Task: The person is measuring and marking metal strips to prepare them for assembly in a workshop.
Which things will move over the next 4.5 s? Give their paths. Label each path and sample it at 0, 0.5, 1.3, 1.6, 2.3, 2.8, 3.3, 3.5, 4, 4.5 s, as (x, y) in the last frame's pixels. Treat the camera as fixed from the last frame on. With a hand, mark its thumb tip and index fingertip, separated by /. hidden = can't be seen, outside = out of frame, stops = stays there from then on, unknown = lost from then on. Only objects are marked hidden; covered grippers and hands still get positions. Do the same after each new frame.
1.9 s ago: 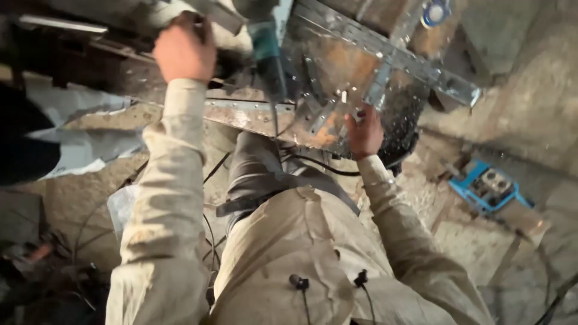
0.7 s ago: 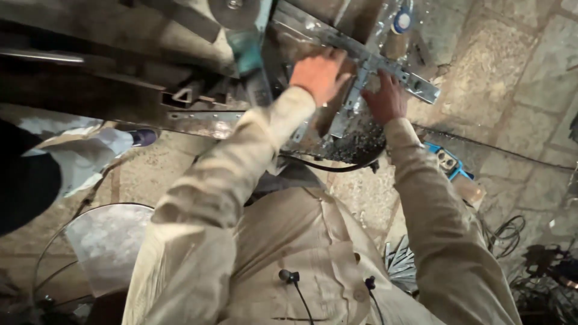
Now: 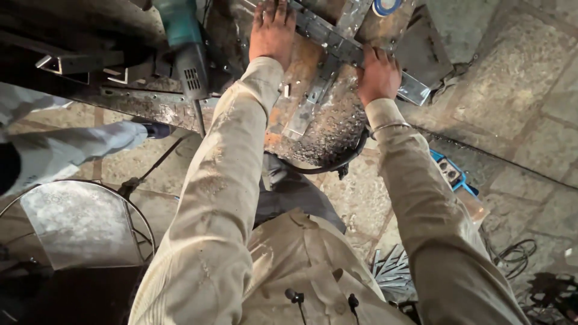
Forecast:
left hand: (288, 28)/(290, 7) (295, 41)/(293, 12) (299, 40)/(295, 10) (291, 39)/(293, 12) (287, 43)/(291, 13) (289, 40)/(291, 8) (286, 38)/(288, 4) (284, 31)/outside stops
right hand: (358, 71)/(365, 43) (360, 71)/(368, 45) (372, 70)/(375, 61) (369, 70)/(375, 60) (369, 70)/(374, 61) (367, 70)/(372, 60) (367, 66)/(372, 59) (369, 68)/(375, 60) (366, 60)/(371, 55) (367, 56)/(371, 50)

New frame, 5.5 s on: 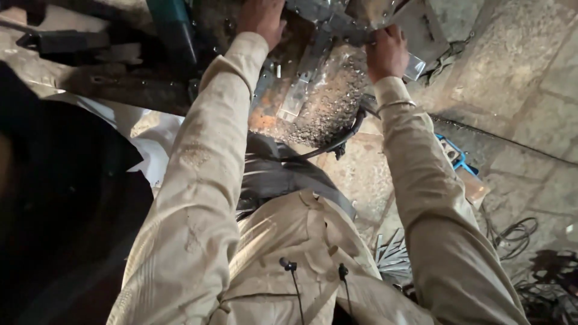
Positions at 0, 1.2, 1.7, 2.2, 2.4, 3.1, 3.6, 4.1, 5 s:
right hand: (369, 44)/(373, 39) (370, 45)/(376, 34) (370, 54)/(374, 45) (368, 57)/(373, 48) (367, 57)/(374, 45) (366, 55)/(374, 42) (351, 41)/(361, 23) (343, 27)/(346, 7) (338, 18)/(342, 1)

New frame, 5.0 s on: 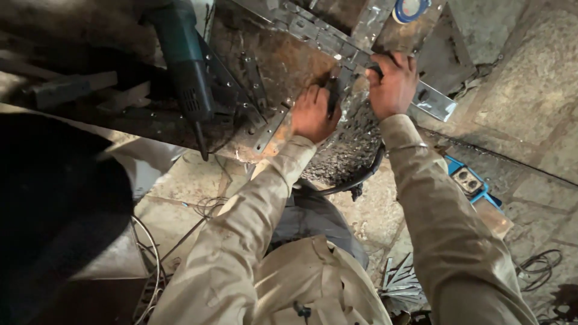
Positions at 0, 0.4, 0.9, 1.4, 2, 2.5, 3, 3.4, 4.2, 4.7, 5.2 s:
left hand: (338, 105)/(327, 96) (337, 107)/(327, 97) (342, 105)/(329, 95) (340, 107)/(327, 93) (340, 109)/(328, 93) (341, 109)/(329, 97) (343, 109)/(332, 98) (344, 108)/(331, 100) (342, 108)/(329, 97) (344, 111)/(331, 94) (310, 104)/(310, 56)
right hand: (368, 75)/(374, 59) (367, 77)/(374, 60) (365, 124)/(380, 104) (373, 77)/(382, 61) (373, 77)/(383, 64) (372, 78)/(382, 65) (374, 78)/(383, 68) (373, 78)/(383, 64) (373, 79)/(382, 66) (372, 91)/(388, 63) (338, 110)/(358, 50)

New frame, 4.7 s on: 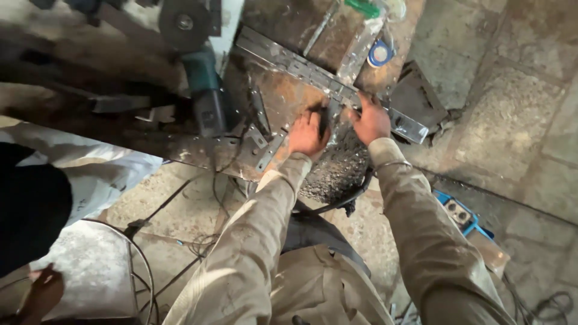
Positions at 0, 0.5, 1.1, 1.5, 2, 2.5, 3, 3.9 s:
left hand: (328, 129)/(317, 116) (299, 123)/(298, 85) (294, 125)/(265, 106) (307, 130)/(295, 115) (300, 125)/(295, 89) (293, 122)/(290, 88) (327, 115)/(327, 94) (328, 101)/(335, 91)
right hand: (350, 112)/(360, 90) (323, 125)/(334, 77) (339, 158)/(378, 150) (331, 167)/(347, 162) (345, 157)/(362, 123) (342, 147)/(358, 117) (372, 152)/(386, 141) (371, 132)/(379, 122)

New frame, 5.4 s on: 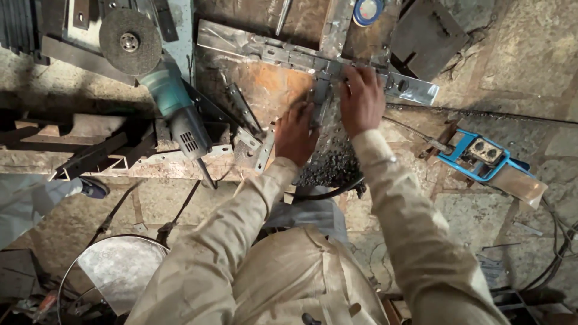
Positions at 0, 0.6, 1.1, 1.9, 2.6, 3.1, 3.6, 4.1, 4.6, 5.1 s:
black welding torch: (366, 164) (366, 164) (366, 164) (366, 164) (366, 164) (366, 164) (366, 164) (378, 153) (428, 150) (432, 162)
left hand: (317, 127)/(311, 104) (317, 121)/(305, 109) (319, 112)/(306, 109) (322, 108)/(303, 94) (323, 111)/(305, 92) (327, 113)/(292, 69) (327, 112)/(292, 66) (323, 111)/(294, 67) (324, 109)/(295, 65) (329, 106)/(295, 66)
right hand: (343, 85)/(347, 68) (338, 78)/(340, 63) (338, 77)/(342, 62) (339, 78)/(343, 64) (339, 80)/(342, 63) (340, 81)/(343, 67) (356, 84)/(361, 72) (387, 132)/(382, 139) (420, 156)/(417, 160) (437, 174)/(424, 171)

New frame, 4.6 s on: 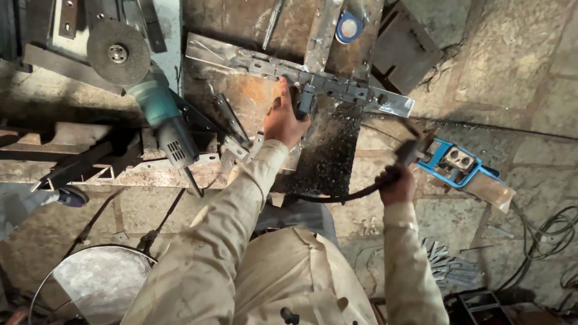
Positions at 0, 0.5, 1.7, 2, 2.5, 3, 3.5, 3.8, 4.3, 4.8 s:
black welding torch: (406, 157) (409, 168) (353, 158) (359, 157) (356, 154) (354, 153) (352, 151) (344, 148) (343, 149) (337, 147)
left hand: (307, 117)/(278, 74) (311, 114)/(278, 75) (310, 112)/(318, 78) (313, 109)/(318, 79) (319, 112)/(319, 80) (319, 116)/(317, 81) (316, 114)/(313, 73) (318, 115)/(305, 75) stops
right hand: (399, 162)/(396, 166) (413, 181)/(401, 178) (354, 164)/(344, 173) (359, 165)/(349, 177) (357, 163)/(348, 174) (356, 163)/(347, 173) (354, 161)/(346, 171) (347, 157)/(340, 169) (345, 156)/(339, 169) (341, 155)/(335, 166)

